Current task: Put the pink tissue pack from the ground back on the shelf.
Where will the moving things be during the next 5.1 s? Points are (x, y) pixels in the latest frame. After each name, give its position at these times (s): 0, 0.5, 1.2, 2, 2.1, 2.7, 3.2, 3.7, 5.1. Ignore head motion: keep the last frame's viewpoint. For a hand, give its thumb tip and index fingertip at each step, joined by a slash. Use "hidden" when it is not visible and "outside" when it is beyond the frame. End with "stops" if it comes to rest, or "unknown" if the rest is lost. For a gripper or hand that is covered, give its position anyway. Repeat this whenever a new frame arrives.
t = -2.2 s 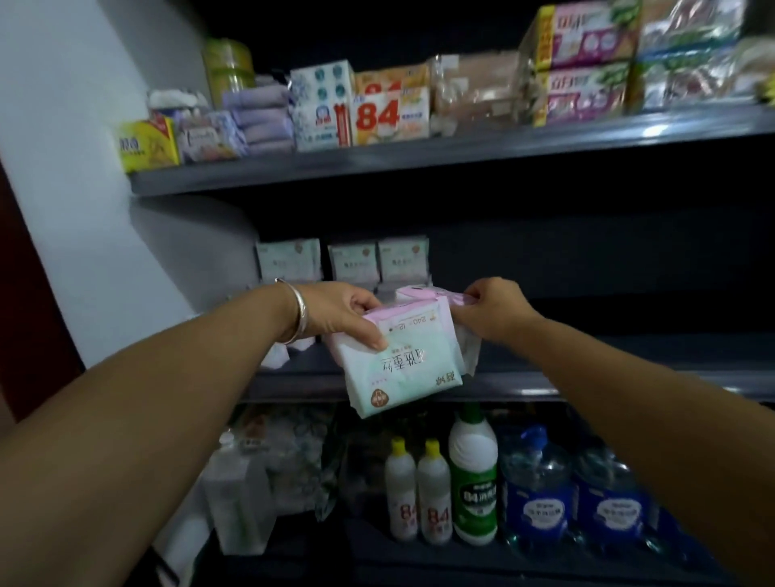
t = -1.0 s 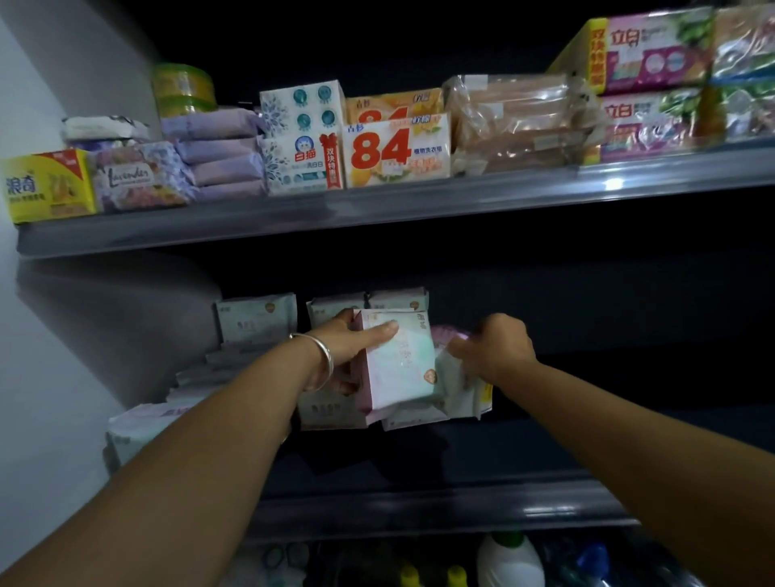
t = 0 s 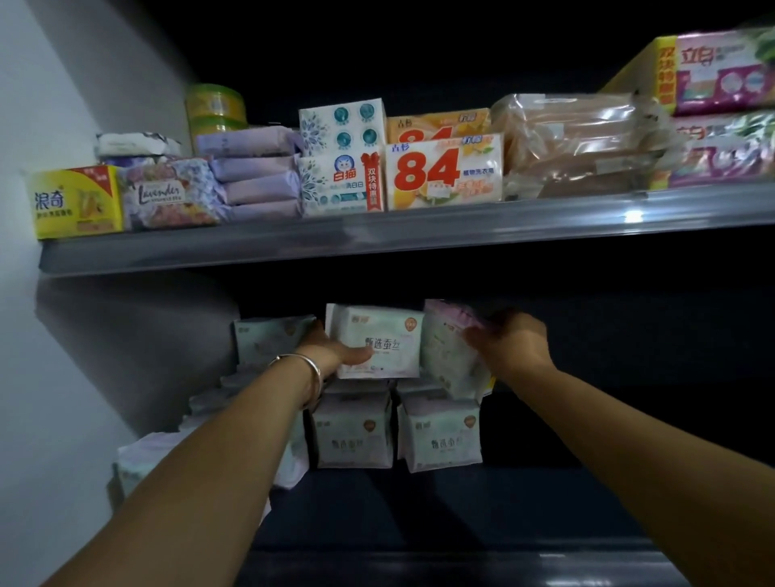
mint green and white tissue pack: (375, 341) (365, 352) (369, 358) (346, 355) stops
mint green and white tissue pack: (457, 349) (431, 348) (429, 355) (445, 369) (444, 380) (443, 400) (431, 352) (428, 355) hidden
left hand: (383, 355)/(353, 333) (345, 344)/(327, 317) (353, 368)/(355, 321) (447, 388)/(421, 358) (440, 397)/(410, 353) (422, 392)/(408, 340) (388, 375)/(400, 371) (383, 377)/(392, 376) outside
right hand: (467, 329)/(481, 337) (449, 331)/(459, 327) (436, 359)/(453, 328) (456, 395)/(468, 384) (451, 414)/(460, 397) (450, 402)/(451, 382) (439, 357)/(441, 344) (431, 367)/(442, 366) outside

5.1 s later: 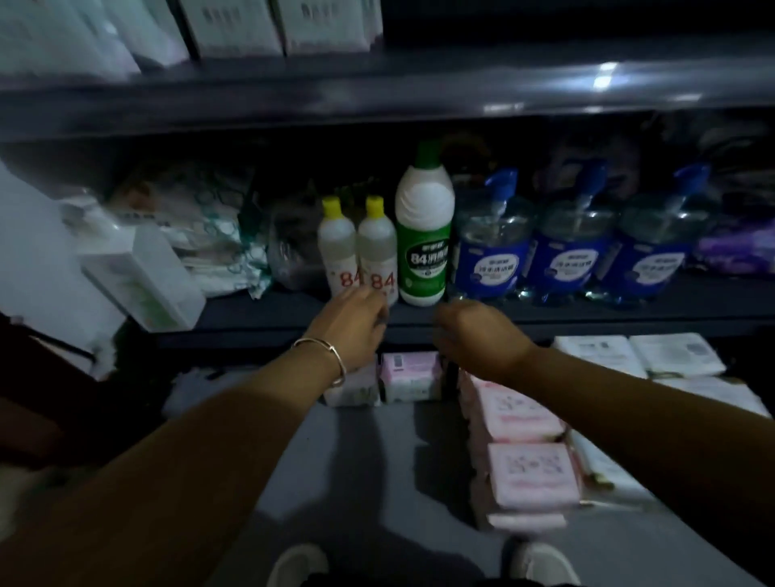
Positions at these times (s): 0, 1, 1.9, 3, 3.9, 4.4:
mint green pack with pink sides: (354, 387) (360, 384) (248, 135) outside outside outside
mint green pack with pink sides: (412, 376) (394, 377) (433, 95) outside outside outside
left hand: (382, 322)/(381, 311) (350, 400)/(353, 363) (270, 140)/(272, 114) outside outside outside
right hand: (437, 335)/(435, 322) (412, 381)/(409, 359) (411, 107)/(433, 74) outside outside outside

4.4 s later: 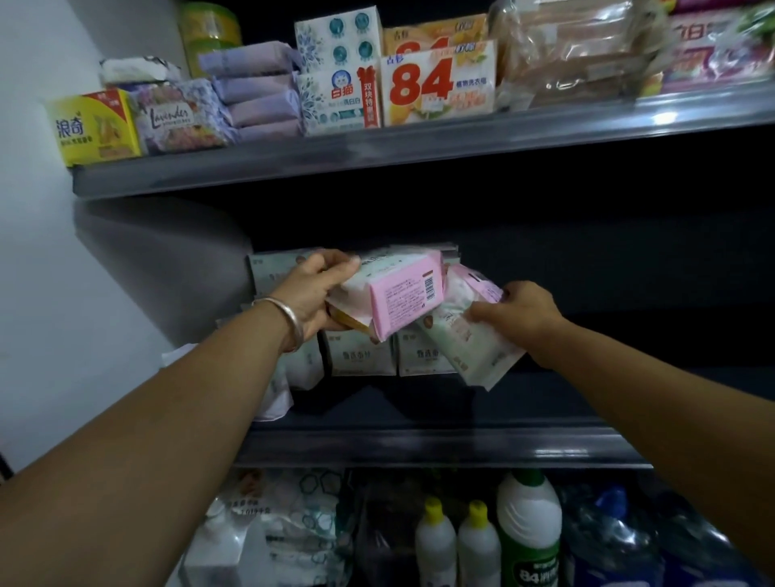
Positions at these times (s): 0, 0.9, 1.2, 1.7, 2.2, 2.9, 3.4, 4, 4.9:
mint green pack with pink sides: (387, 292) (359, 369) stops
mint green pack with pink sides: (475, 329) (460, 353) (459, 350) (470, 323) (455, 353) (469, 371) (498, 380) stops
left hand: (362, 260)/(356, 263) (343, 381)/(357, 329) (339, 363)/(363, 324) (466, 350)/(449, 325) (441, 364)/(441, 316) (453, 386)/(455, 322) outside outside outside
right hand: (463, 313)/(485, 307) (449, 339)/(465, 328) (452, 336)/(466, 328) (480, 319)/(475, 324) (489, 362)/(491, 344) (537, 394)/(528, 385) outside outside outside

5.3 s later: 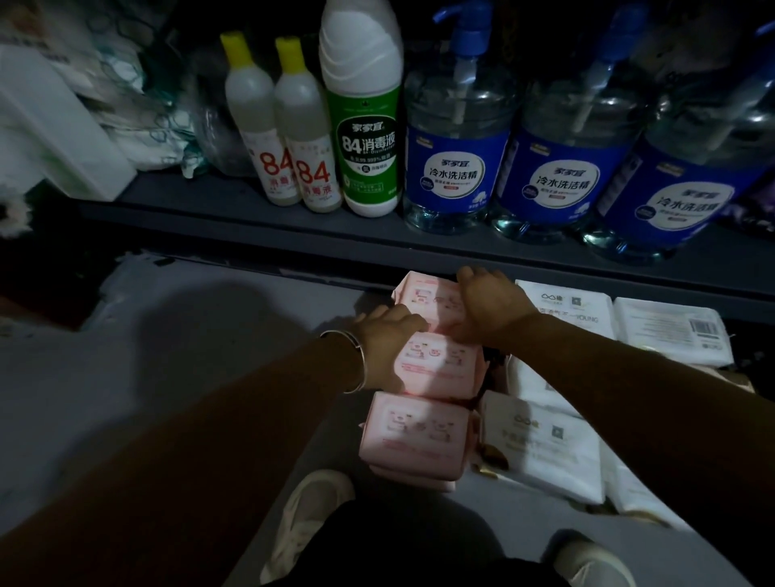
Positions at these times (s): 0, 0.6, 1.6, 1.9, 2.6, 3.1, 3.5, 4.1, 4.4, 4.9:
pink tissue pack: (438, 366) (427, 323) hidden hidden outside outside outside outside stops
pink tissue pack: (431, 300) (460, 241) hidden hidden outside outside outside outside outside outside
left hand: (407, 381)/(430, 318) (386, 328)/(421, 269) unknown
right hand: (437, 330)/(456, 278) (468, 264)/(483, 219) unknown

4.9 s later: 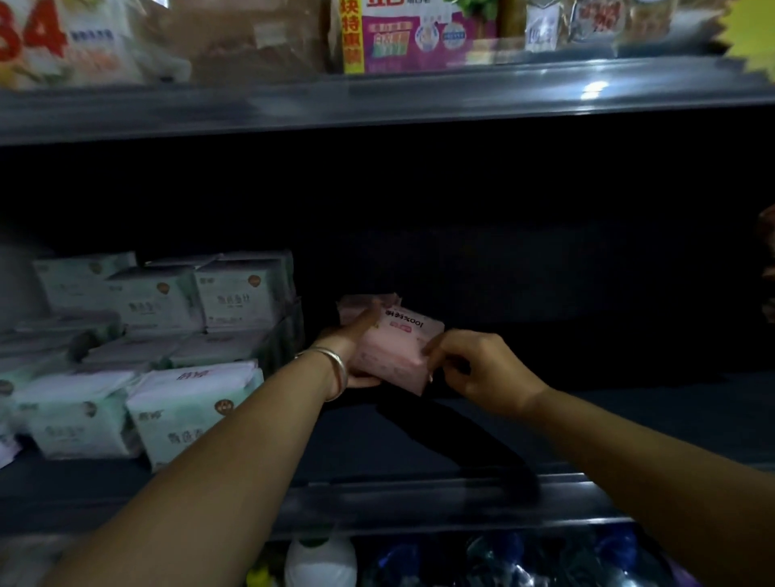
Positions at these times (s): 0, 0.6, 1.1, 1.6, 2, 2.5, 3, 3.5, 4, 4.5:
pink tissue pack: (400, 349) (415, 324) (403, 344) (379, 335) (367, 337) (371, 324) stops
left hand: (383, 305)/(380, 325) (387, 311)/(392, 307) (406, 356)/(406, 298) (333, 345)/(320, 334) (328, 349)/(308, 335) (354, 387)/(339, 356) outside outside outside outside
right hand: (447, 368)/(430, 367) (418, 331)/(425, 321) (412, 364)/(415, 306) (381, 353)/(387, 327) (370, 355)/(377, 325) (390, 388)/(396, 362) outside outside outside outside

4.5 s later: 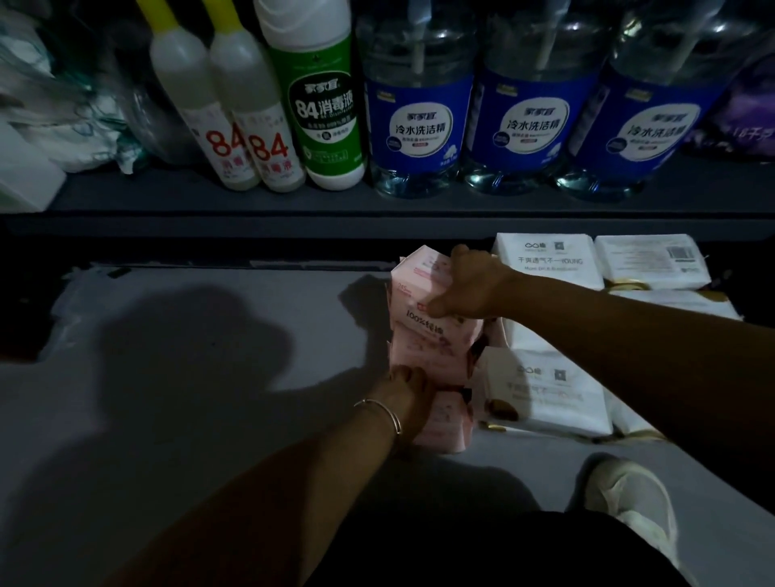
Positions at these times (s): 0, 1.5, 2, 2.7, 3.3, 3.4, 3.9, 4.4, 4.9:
pink tissue pack: (431, 300) hidden hidden outside outside outside outside hidden hidden
pink tissue pack: (438, 420) hidden outside outside stops

